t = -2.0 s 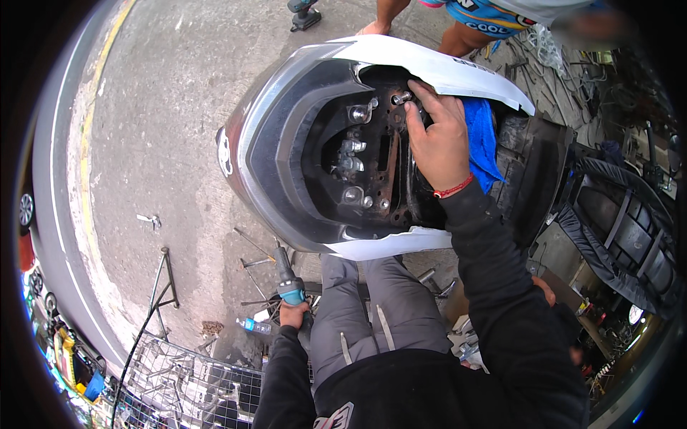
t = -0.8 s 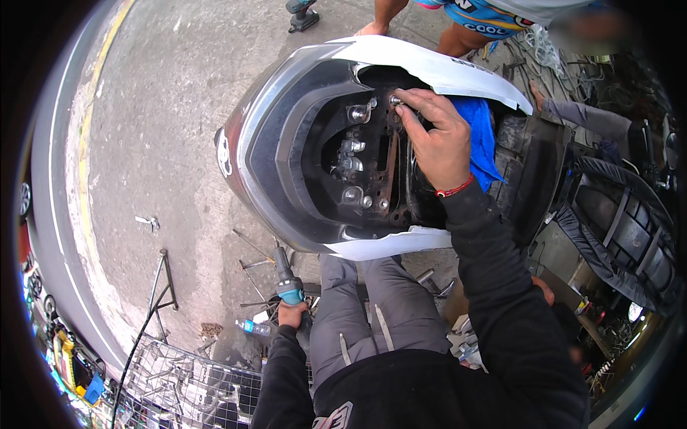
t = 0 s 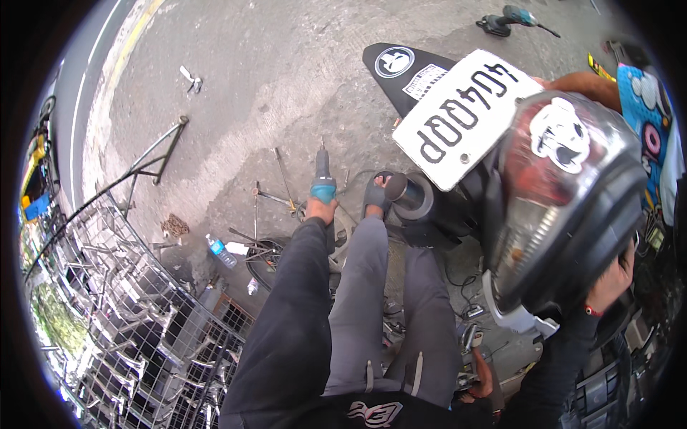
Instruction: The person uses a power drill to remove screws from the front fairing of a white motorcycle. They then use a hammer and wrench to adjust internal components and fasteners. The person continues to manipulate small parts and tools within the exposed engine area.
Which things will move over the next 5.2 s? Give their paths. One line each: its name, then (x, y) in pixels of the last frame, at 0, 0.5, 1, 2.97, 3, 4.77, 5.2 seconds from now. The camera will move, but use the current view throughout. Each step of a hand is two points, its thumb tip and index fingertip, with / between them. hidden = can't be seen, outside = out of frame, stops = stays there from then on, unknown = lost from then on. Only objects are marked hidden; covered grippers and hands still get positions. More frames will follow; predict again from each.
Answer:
teal and grey die grinder: (323, 184) (330, 136) (336, 157) stops
left hand: (336, 200)/(317, 201) (342, 155)/(320, 153) (337, 205)/(333, 206) (396, 349)/(394, 347) (397, 351)/(395, 348) (419, 362)/(412, 359) (431, 355)/(413, 357)
right hand: (616, 241)/(618, 228) (607, 279)/(611, 269) (641, 241)/(645, 230) (386, 292)/(388, 287) (387, 292)/(389, 287) (414, 369)/(416, 361) (410, 365)/(412, 361)

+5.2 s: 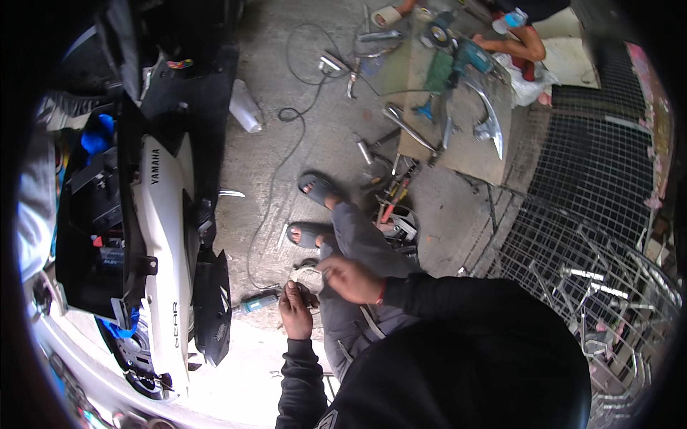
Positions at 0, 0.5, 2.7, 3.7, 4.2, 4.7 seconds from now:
metal hammer with rebar head: (375, 146) (374, 144) (125, 346) stops
left hand: (286, 283)/(303, 294) (336, 271)/(338, 271) (131, 354)/(128, 349) (130, 354)/(131, 353) (131, 352)/(133, 353) (130, 348)/(133, 349)
right hand: (328, 274)/(325, 271) (421, 115)/(406, 126) (172, 327)/(173, 320) stops

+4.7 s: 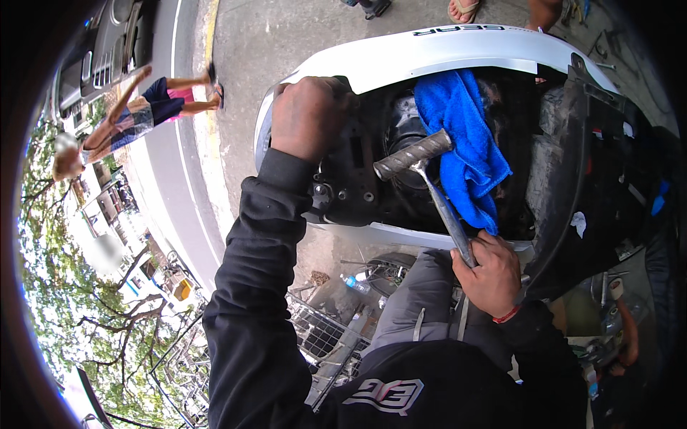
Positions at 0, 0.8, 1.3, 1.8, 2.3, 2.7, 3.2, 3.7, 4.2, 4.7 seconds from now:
metal hammer with rebar head: (429, 184) (328, 215) (323, 115) (327, 116) (318, 127) (272, 113) (275, 103) (328, 90) (352, 93) (355, 85)
left hand: (349, 98)/(341, 97) (336, 235)/(346, 204) (336, 123)/(326, 139) (340, 126)/(329, 141) (320, 145)/(305, 144) (268, 129)/(269, 95) (265, 126)/(279, 93) (300, 102)/(291, 83) (322, 97)/(311, 76) (323, 88)/(310, 72)
right hand: (457, 252)/(467, 253) (367, 285)/(385, 280) (386, 189)/(399, 187) (394, 75)/(397, 74) (396, 77)/(406, 87) (403, 77)/(412, 98) (405, 74)/(426, 111) (405, 71)/(431, 116) (418, 72)/(429, 93) (416, 75)/(430, 93)

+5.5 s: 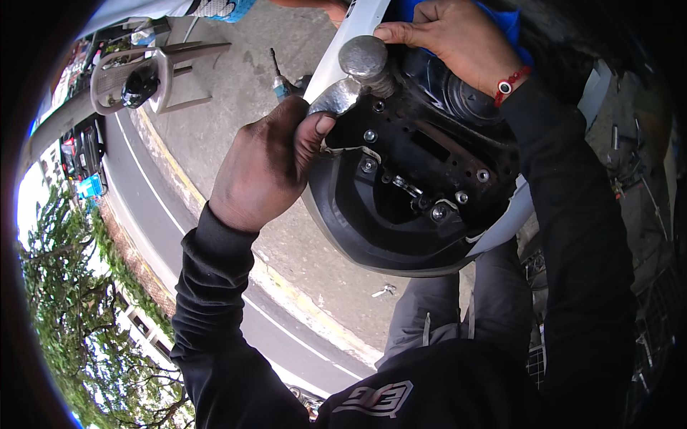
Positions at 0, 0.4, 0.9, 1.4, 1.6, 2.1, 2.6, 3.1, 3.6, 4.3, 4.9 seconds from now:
metal hammer with rebar head: (347, 86) (345, 97) (354, 97) (340, 87) (357, 102) (357, 88) (326, 97) (335, 94) (339, 85) (285, 238) (423, 299)
small silver bolt: hidden hidden hidden hidden hidden hidden hidden hidden hidden (466, 36) (440, 83)
left hand: (328, 122)/(307, 129) (329, 125)/(307, 130) (335, 125)/(311, 121) (324, 127)/(301, 127) (335, 125)/(312, 132) (337, 118)/(313, 120) (320, 128)/(294, 131) (334, 127)/(307, 132) (323, 121)/(300, 129) (286, 250)/(303, 265) (421, 302)/(428, 314)
right hand: (381, 35)/(399, 39) (387, 37)/(414, 46) (379, 36)/(402, 44) (383, 36)/(406, 45) (376, 34)/(393, 42) (382, 37)/(415, 49) (382, 38)/(405, 47) (382, 35)/(399, 43) (380, 36)/(415, 47) (461, 46)/(444, 44) (444, 92)/(435, 68)

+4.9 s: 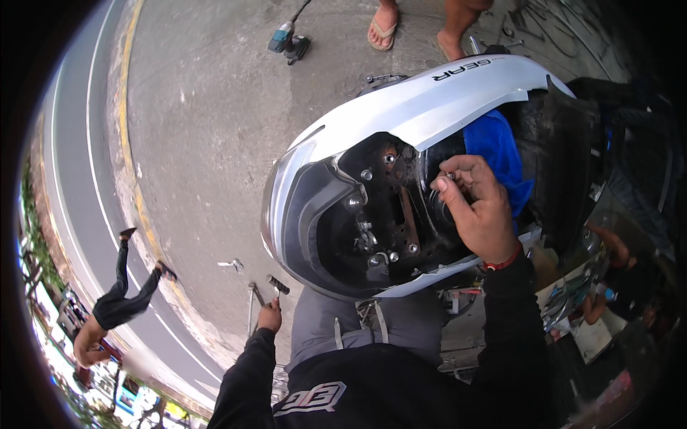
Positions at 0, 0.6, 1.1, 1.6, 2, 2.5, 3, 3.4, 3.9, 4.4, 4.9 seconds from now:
small silver bolt: (441, 177) (404, 173) (391, 158) (394, 153) (398, 152) (397, 150) (395, 148) (413, 146) (400, 150) stops
left hand: (274, 296)/(275, 309) (351, 335)/(348, 344) (358, 332)/(355, 338) stops
right hand: (439, 185)/(447, 165) (412, 180)/(411, 168) (402, 165)/(398, 152) (397, 162)/(402, 149) (393, 159)/(407, 152) (389, 149)/(413, 155) (394, 145)/(416, 153) (414, 154)/(414, 142) (411, 159)/(404, 141) (406, 157)/(403, 141) (398, 153)/(415, 152)

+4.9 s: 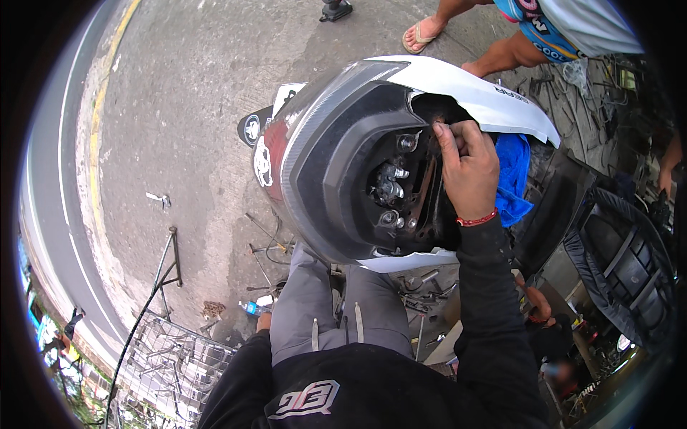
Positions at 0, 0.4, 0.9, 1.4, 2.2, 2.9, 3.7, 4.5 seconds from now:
left hand: (276, 313)/(272, 317) (278, 313)/(273, 317) (278, 312)/(274, 317) (278, 313)/(274, 317) (276, 313)/(272, 316) (276, 312)/(272, 317) (267, 303)/(261, 310) (220, 248)/(208, 257)
right hand: (437, 129)/(449, 136) (440, 116)/(450, 139) (441, 126)/(450, 139) (437, 131)/(449, 139) (443, 136)/(453, 137) (441, 134)/(450, 126) (426, 129)/(440, 124) (391, 84)/(402, 88)

